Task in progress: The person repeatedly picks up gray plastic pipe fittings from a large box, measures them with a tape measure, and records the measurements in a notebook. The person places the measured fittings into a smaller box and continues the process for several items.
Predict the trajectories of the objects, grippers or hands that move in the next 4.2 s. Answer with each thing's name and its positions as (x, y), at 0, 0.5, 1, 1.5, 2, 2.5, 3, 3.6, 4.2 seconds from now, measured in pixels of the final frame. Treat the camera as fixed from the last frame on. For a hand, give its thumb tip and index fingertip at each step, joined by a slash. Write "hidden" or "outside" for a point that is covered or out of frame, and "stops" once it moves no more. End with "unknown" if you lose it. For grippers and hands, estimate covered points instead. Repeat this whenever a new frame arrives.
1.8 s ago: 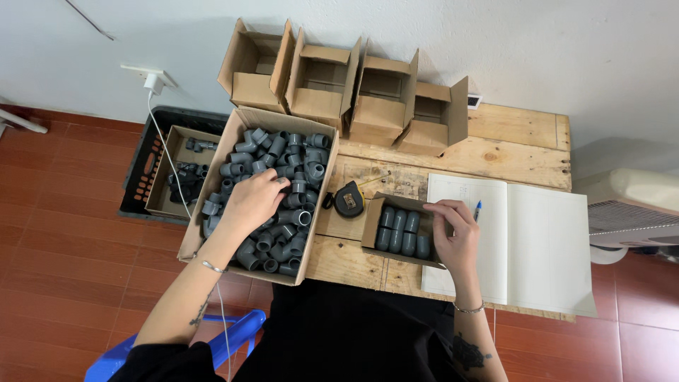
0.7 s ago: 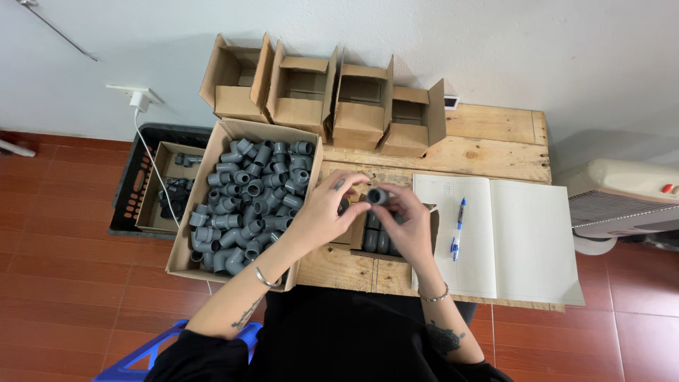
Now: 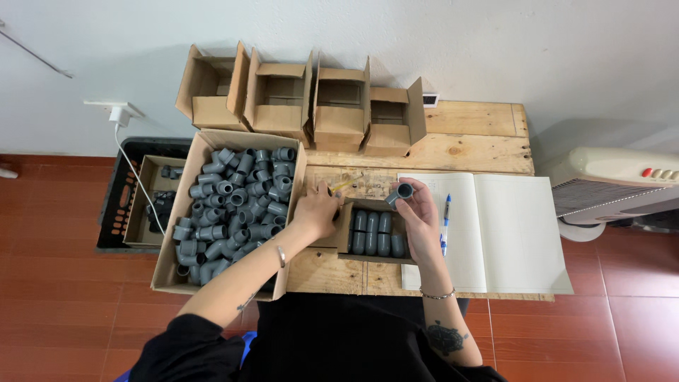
gray plastic elbow fitting: (400, 193) (400, 188) (404, 186) (403, 186) (403, 185) (408, 181) stops
black and yellow tape measure: (332, 208) (352, 200) (356, 216) stops
left hand: (327, 227)/(332, 199) (355, 222)/(361, 176) (354, 238)/(368, 200) stops
right hand: (397, 201)/(401, 179) (397, 196)/(404, 177) (396, 194)/(406, 174) (395, 195)/(406, 174) (395, 194)/(405, 174) (401, 188)/(405, 171) (404, 188)/(404, 171) (403, 188)/(404, 171) (416, 185)/(408, 172)

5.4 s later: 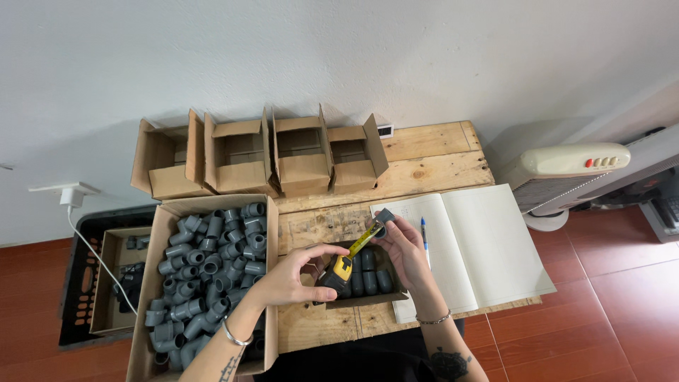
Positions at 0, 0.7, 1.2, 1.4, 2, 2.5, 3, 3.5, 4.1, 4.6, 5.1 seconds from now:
gray plastic elbow fitting: (383, 219) (372, 222) (371, 224) (372, 224) (371, 225) (371, 225) (376, 220) (373, 220) (374, 220) (374, 220) (386, 223)
black and yellow tape measure: (337, 274) (347, 274) (347, 274) (347, 273) (349, 273) (349, 274) (355, 273) (355, 271) (355, 270) (355, 272) (350, 275)
left hand: (338, 301)/(347, 254) (352, 299)/(358, 255) (351, 296)/(358, 253) (351, 294)/(358, 252) (352, 293)/(359, 253) (352, 294)/(360, 254) (360, 297)/(359, 246) (361, 296)/(360, 246) (362, 299)/(357, 245) (361, 301)/(356, 246) (357, 304)/(359, 250)
right hand: (389, 223)/(378, 212) (382, 231)/(373, 213) (383, 229)/(370, 221) (383, 228)/(369, 218) (382, 227)/(367, 217) (382, 228)/(368, 218) (376, 234)/(377, 225) (373, 235)/(375, 220) (374, 232)/(375, 218) (375, 233)/(377, 219) (403, 223)/(383, 223)

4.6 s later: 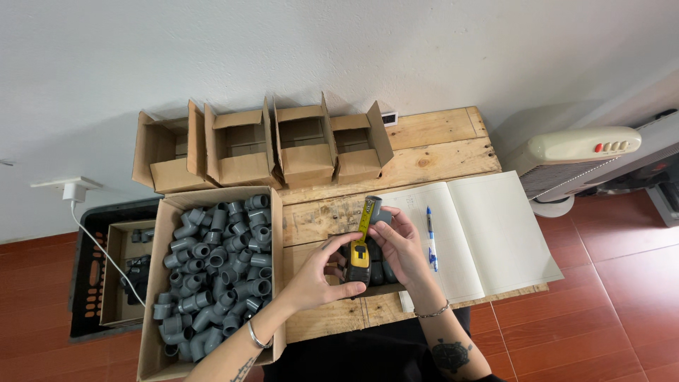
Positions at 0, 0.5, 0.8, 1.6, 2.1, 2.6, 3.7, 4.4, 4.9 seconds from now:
gray plastic elbow fitting: (378, 210) (390, 212) (387, 216) (387, 217) (384, 216) (378, 209) (377, 211) (398, 224) (387, 240)
black and yellow tape measure: (359, 263) (354, 266) (360, 272) (361, 272) (358, 272) (359, 272) (360, 271) (312, 242) (318, 249)
left hand: (365, 292)/(360, 237) (361, 295)/(362, 241) (363, 303)/(366, 247) (365, 304)/(367, 248) (363, 303)/(364, 247) (365, 302)/(365, 248) (365, 301)/(365, 247) (319, 256)/(315, 221) (318, 247)/(316, 221)
right hand: (379, 223)/(380, 208) (406, 213)/(387, 213) (406, 211)/(388, 221) (404, 213)/(387, 223) (402, 214)/(384, 210) (389, 219)/(381, 202) (390, 219)/(381, 203) (408, 232)/(401, 208) (389, 252)/(383, 234)

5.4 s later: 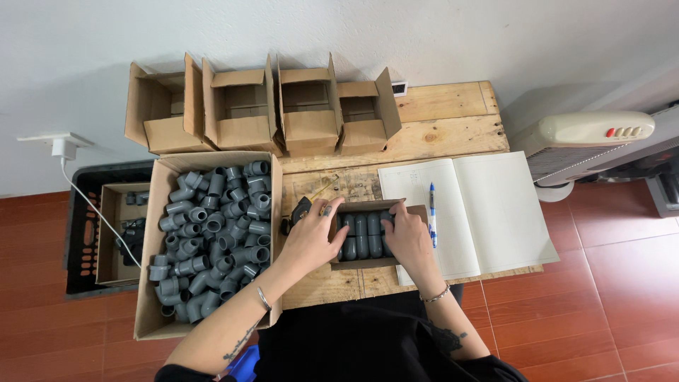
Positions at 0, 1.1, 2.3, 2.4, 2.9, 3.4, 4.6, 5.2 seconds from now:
blue and white pen: (433, 215) (433, 210) (444, 181) (450, 184) (429, 220) (436, 216) stops
left hand: (346, 231)/(343, 200) (344, 230)/(343, 203) (342, 230)/(345, 202) (342, 231)/(346, 203) (343, 230)/(346, 203) (347, 229)/(345, 200) (358, 260)/(344, 230) (354, 255)/(352, 231)
right hand: (383, 223)/(392, 215) (429, 196)/(421, 192) (425, 182)/(423, 184) (428, 183)/(427, 183) (435, 208)/(425, 206) (438, 210)/(427, 203) (421, 240)/(406, 220) (396, 244)/(397, 231)

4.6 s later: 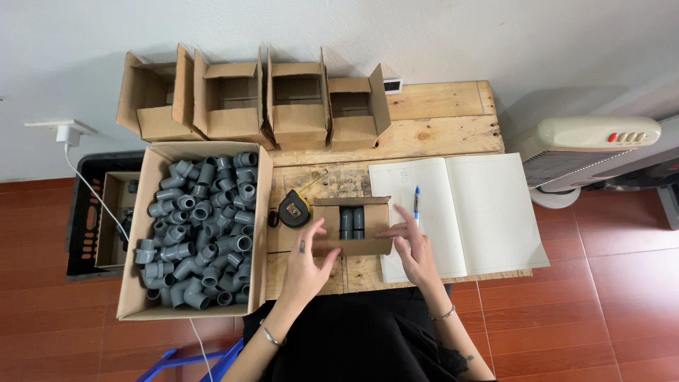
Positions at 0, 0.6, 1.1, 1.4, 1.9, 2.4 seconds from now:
small cardboard box of fittings: (351, 226) (347, 229) (349, 228) (350, 229) (458, 129) (479, 94)
left hand: (338, 252)/(325, 221) (335, 247)/(334, 224) (343, 256)/(332, 221) (336, 264)/(334, 226) (307, 219)/(306, 186) (306, 216)/(310, 192)
right hand: (399, 233)/(388, 214) (379, 239)/(380, 226) (366, 259)/(362, 212) (366, 261)/(360, 215) (449, 160)/(479, 130) (458, 114)/(499, 98)

